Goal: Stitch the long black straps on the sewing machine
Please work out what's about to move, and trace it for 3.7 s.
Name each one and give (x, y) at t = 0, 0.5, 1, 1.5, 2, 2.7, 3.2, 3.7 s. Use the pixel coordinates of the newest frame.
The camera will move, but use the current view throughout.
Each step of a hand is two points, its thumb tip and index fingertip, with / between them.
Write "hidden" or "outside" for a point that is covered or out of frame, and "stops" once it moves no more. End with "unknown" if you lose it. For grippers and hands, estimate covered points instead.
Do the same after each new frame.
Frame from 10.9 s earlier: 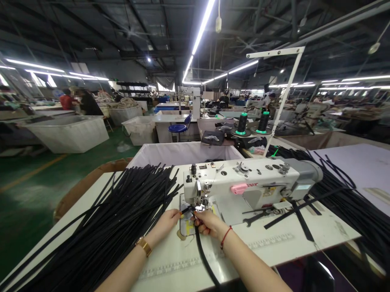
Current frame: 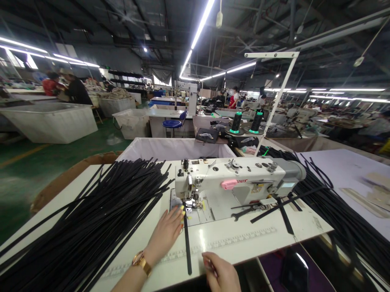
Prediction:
long black strap: (187, 242) (186, 223) (184, 207) (184, 202) hidden hidden hidden hidden
small metal thread snips: (211, 267) (208, 239) stops
left hand: (181, 224)/(186, 213) (181, 223)/(186, 212) (181, 223)/(186, 213) (181, 222)/(186, 213) (178, 215)/(183, 208) (183, 196)/(186, 193) unknown
right hand: (210, 268)/(202, 256) (213, 243)/(205, 234) stops

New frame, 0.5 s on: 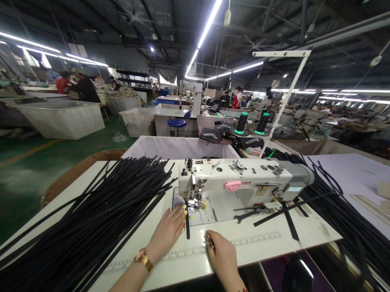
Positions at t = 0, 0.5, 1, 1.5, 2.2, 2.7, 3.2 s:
long black strap: (188, 223) (186, 207) (187, 202) hidden hidden hidden hidden
left hand: (183, 223)/(188, 212) (183, 223)/(188, 213) (183, 222)/(188, 213) (181, 214)/(185, 207) (186, 195)/(189, 193) unknown

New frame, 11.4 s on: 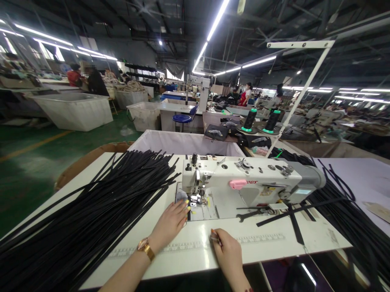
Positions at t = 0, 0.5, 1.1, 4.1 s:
long black strap: (189, 213) (189, 200) hidden hidden

